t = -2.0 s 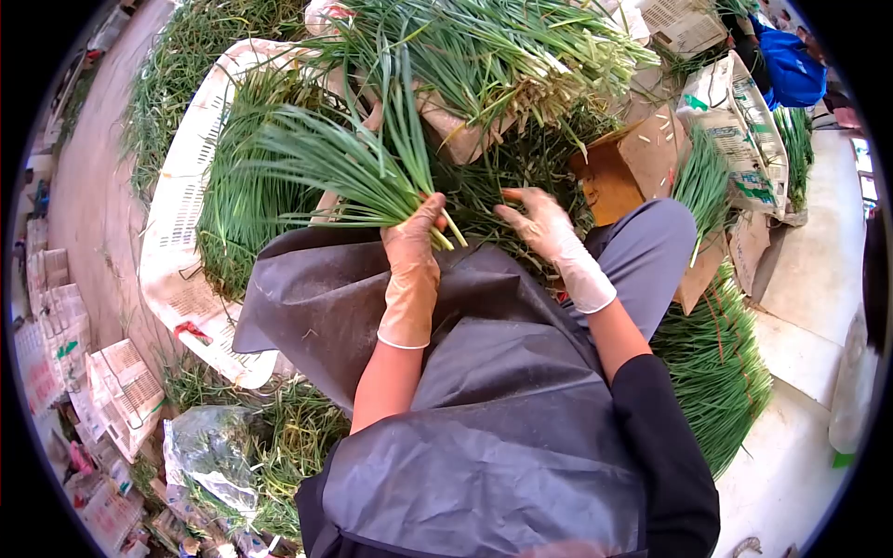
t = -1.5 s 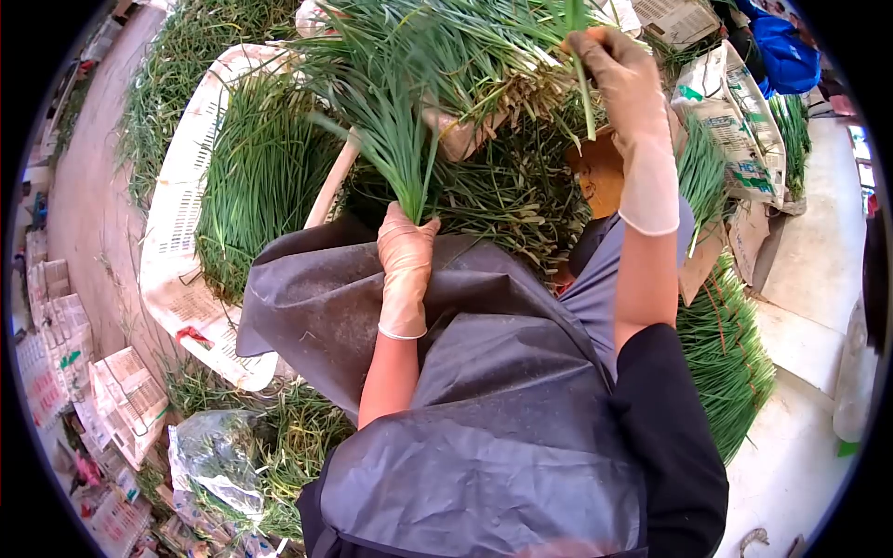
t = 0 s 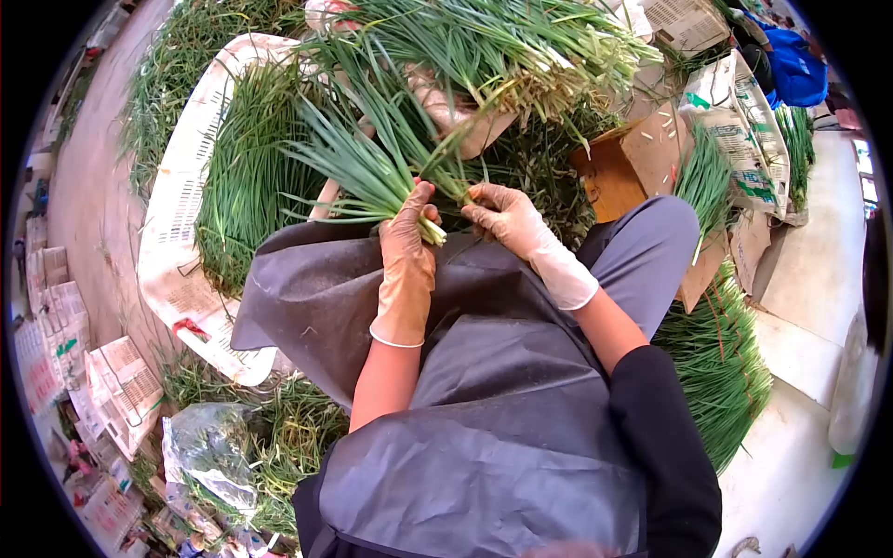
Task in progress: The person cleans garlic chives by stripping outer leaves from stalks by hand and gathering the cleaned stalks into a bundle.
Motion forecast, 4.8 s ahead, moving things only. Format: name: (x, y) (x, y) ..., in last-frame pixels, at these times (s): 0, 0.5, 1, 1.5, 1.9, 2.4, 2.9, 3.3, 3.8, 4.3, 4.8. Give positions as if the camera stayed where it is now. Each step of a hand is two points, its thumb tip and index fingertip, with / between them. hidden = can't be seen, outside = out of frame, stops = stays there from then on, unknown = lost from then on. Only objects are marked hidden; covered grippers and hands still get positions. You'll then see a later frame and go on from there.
large bunch of garlic chives: (374, 176) (375, 180) (387, 167) (385, 163) (364, 153) (382, 154) (378, 159) (398, 166) (379, 168) (387, 168) (401, 160)
left hand: (421, 185)/(419, 183) (433, 190)/(423, 192) (434, 188)/(426, 181) (434, 194)/(423, 187) (412, 186)/(417, 188) (429, 181)/(433, 177) (435, 181)/(435, 173) (454, 195)/(451, 190) (439, 190)/(434, 188) (446, 206)/(437, 201) (449, 198)/(455, 186)
right hand: (464, 211)/(463, 201) (486, 202)/(481, 203) (525, 161)/(509, 176) (508, 204)/(504, 205) (494, 215)/(496, 214) (532, 59)/(537, 59) (525, 87)/(530, 86) (468, 195)/(466, 192) (503, 218)/(508, 208) (554, 107)/(536, 115) (490, 110)/(502, 107)

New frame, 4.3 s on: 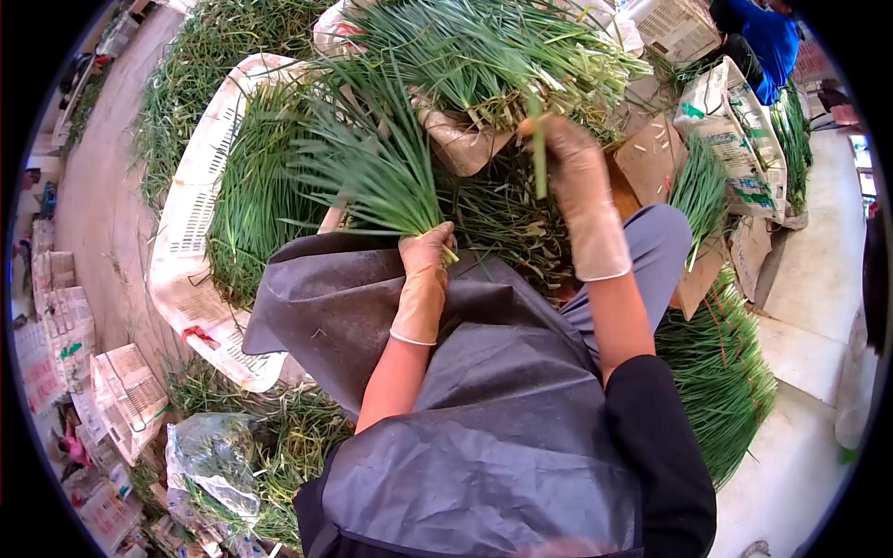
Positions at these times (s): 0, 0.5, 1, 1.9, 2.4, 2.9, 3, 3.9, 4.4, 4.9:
large bunch of garlic chives: (392, 184) (405, 176) (390, 182) (407, 186) (387, 190) (413, 193) (410, 191) (402, 196) (398, 195) (415, 194)
left hand: (448, 220)/(439, 215) (450, 212)/(455, 201) (438, 200)/(441, 205) (453, 202)/(448, 199) (443, 217)/(433, 215) (459, 222)/(451, 213) (456, 220)/(451, 211) (451, 216)/(445, 206) (448, 215)/(440, 206) (465, 229)/(454, 204)
right hand: (542, 123)/(526, 132) (486, 128)/(498, 125) (550, 108)/(543, 117) (470, 221)/(477, 222) (500, 154)/(496, 158) (455, 198)/(463, 202) (461, 194)/(464, 202) (503, 214)/(499, 215) (483, 254)/(483, 251) (460, 214)/(465, 197)

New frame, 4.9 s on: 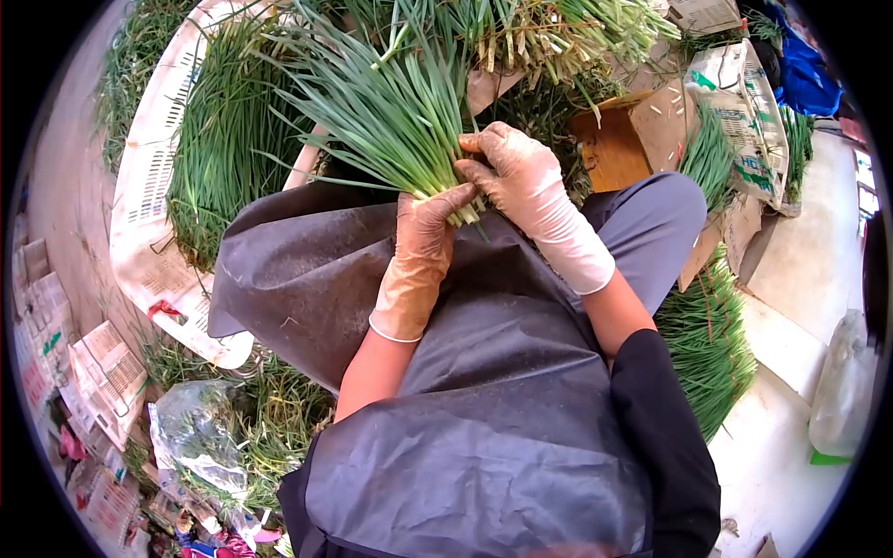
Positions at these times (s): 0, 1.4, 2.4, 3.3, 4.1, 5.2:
large bunch of garlic chives: (407, 139) (386, 139) (334, 138) (361, 131) (461, 160) (811, 153)
left hand: (470, 185)/(455, 153) (431, 152)/(441, 148) (380, 150)/(383, 139) (428, 161)/(421, 154) (543, 186)/(539, 158) (813, 197)/(804, 145)
right hand: (464, 167)/(472, 146) (533, 107)/(533, 101) (470, 143)/(482, 131) (497, 168)/(508, 146) (566, 204)/(567, 134) (744, 212)/(802, 192)

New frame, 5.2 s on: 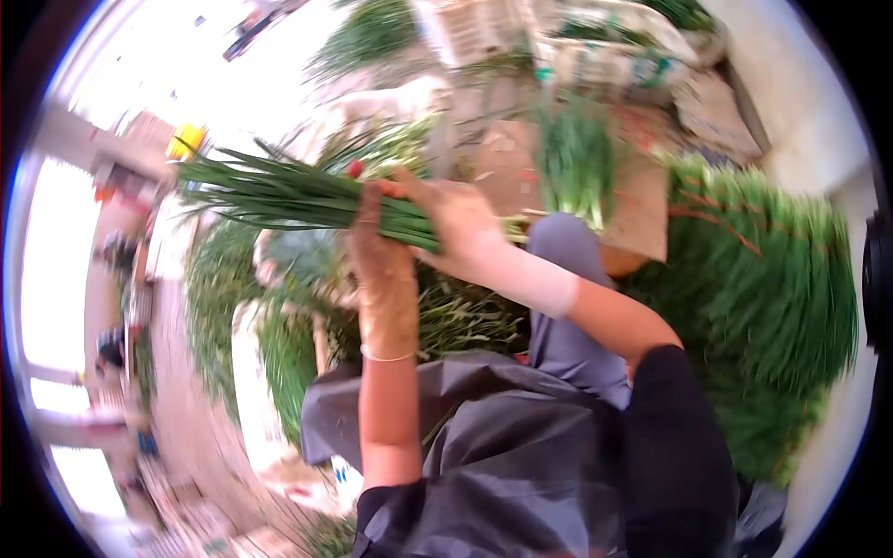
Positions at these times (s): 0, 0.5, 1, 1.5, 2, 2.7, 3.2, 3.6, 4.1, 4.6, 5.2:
large bunch of garlic chives: (328, 199) (449, 95) (529, 84) (367, 313) (357, 349) (494, 50) (582, 133) (570, 149) (557, 152) stops
left hand: (376, 185)/(360, 167) (510, 114)/(495, 101) (472, 184)/(452, 133) (364, 405)/(355, 384) (290, 426)/(281, 390) (467, 69)/(461, 52) (594, 176)/(570, 144) (584, 199)/(554, 173) (351, 322)/(351, 317) (334, 300)/(337, 297) (326, 333)/(335, 328)
right hand: (424, 240)/(409, 168) (489, 157)/(498, 132) (493, 157)/(470, 129) (499, 114)/(496, 107) (411, 257)/(406, 228) (483, 81)/(466, 74) (581, 123)/(581, 125) (578, 151)/(596, 136) (332, 286)/(331, 246) (355, 225)/(352, 199) (338, 313)/(332, 307)

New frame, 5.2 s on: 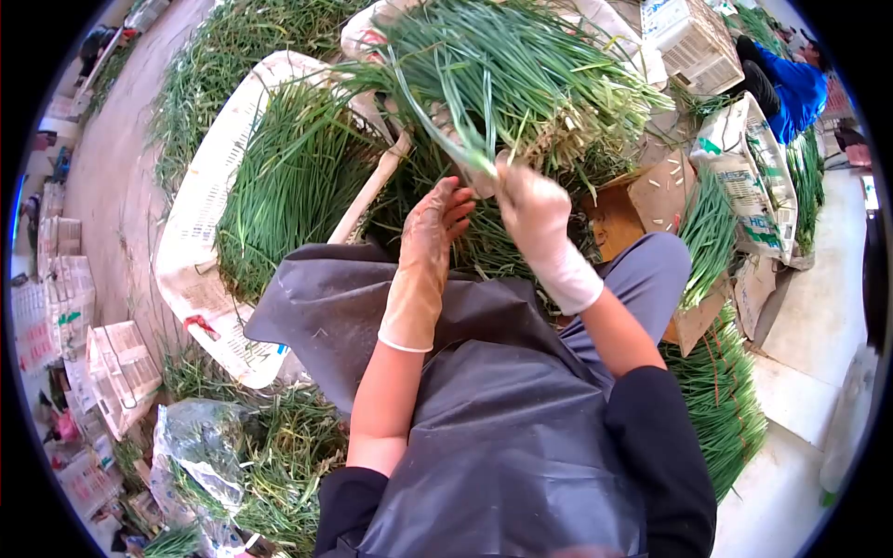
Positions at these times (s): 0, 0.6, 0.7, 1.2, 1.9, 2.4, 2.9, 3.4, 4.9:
small bunch of garlic chives: (449, 128) (440, 171) (439, 172) (431, 164) (393, 181) (361, 184) (419, 174) (417, 172) (396, 171)
left hand: (450, 187)/(458, 187) (450, 203)/(447, 198) (453, 203)/(448, 199) (458, 199)/(466, 202) (413, 193)/(426, 195) (403, 182)/(406, 186) (445, 203)/(448, 203) (447, 200)/(441, 200) (434, 184)/(449, 185)
right hand: (499, 182)/(501, 171) (470, 217)/(468, 224) (470, 217)/(471, 226) (477, 211)/(473, 214) (491, 250)/(494, 246) (495, 142)/(500, 130) (504, 214)/(501, 200) (500, 206)/(493, 212) (551, 116)/(557, 117)

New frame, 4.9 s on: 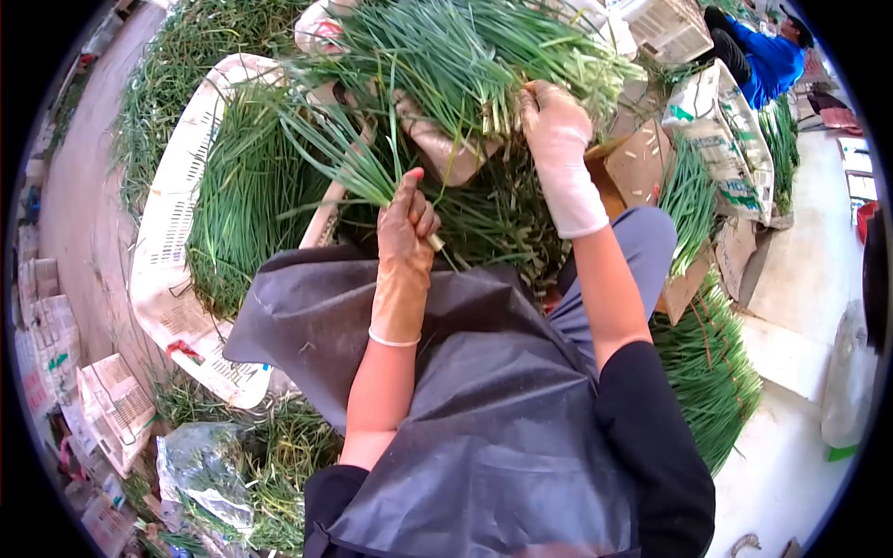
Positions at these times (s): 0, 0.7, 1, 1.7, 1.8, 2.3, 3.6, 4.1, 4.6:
small bunch of garlic chives: (363, 167) (369, 182) (385, 175) (393, 175) (397, 174) (330, 180) (370, 184) (341, 190) (390, 175)
left hand: (405, 176)/(420, 176) (425, 185)/(418, 193) (433, 187)/(423, 193) (436, 194)/(438, 190) (437, 195)/(440, 188) (378, 180)/(385, 178) (430, 188)/(437, 183) (401, 182)/(402, 188) (431, 196)/(433, 215)
right hand: (524, 95)/(530, 94) (486, 212)/(489, 217) (475, 202)/(473, 209) (446, 210)/(448, 211) (451, 204)/(454, 206) (504, 227)/(508, 219) (479, 195)/(475, 201) (496, 220)/(500, 194) (447, 201)/(442, 218)

